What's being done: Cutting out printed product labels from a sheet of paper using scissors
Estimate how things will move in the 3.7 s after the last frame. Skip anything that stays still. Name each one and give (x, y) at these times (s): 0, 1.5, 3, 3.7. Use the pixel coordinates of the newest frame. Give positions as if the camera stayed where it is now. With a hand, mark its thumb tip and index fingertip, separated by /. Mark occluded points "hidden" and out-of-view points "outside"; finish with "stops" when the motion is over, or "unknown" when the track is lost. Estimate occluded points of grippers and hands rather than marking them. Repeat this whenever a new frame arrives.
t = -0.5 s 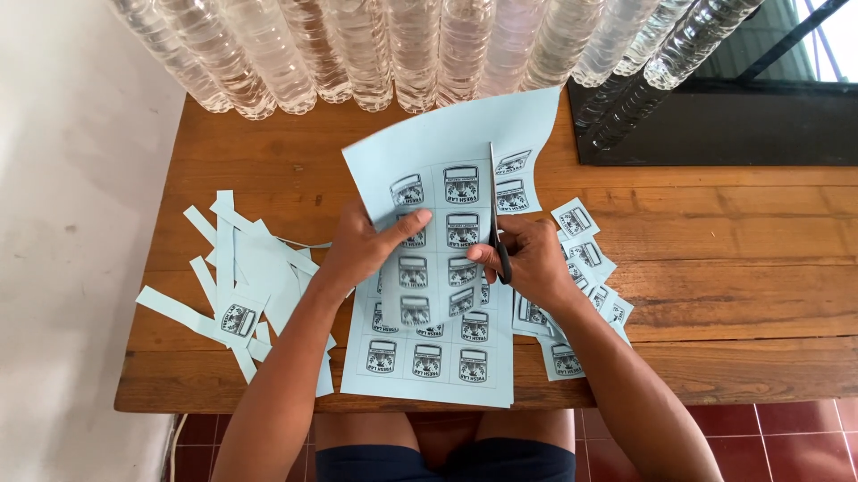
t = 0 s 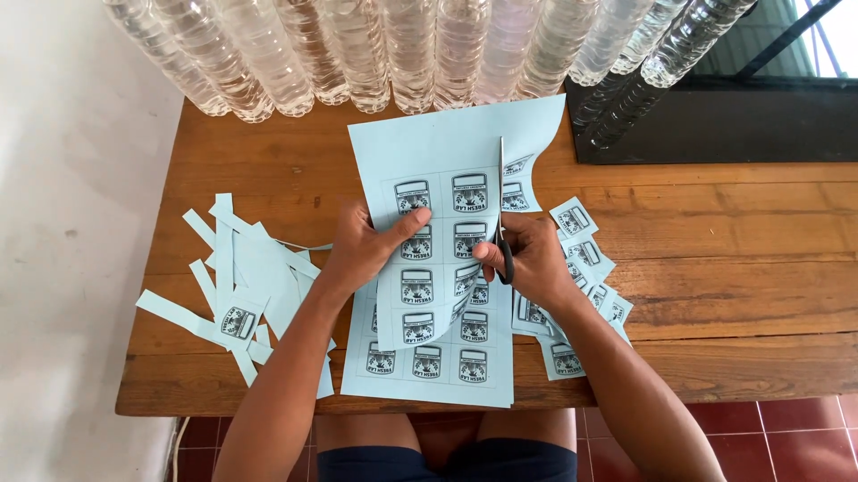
black-handled scissors: (500, 224) (491, 226) (500, 218) (472, 234)
light blue printed label sheet: (445, 214) (434, 225) (435, 241) (425, 269)
left hand: (438, 209)/(415, 236) (435, 200)/(421, 221) (438, 220)/(428, 223) (413, 194)/(396, 146)
right hand: (468, 245)/(472, 243) (461, 253)/(472, 256) (469, 235)/(472, 244) (448, 256)/(459, 263)

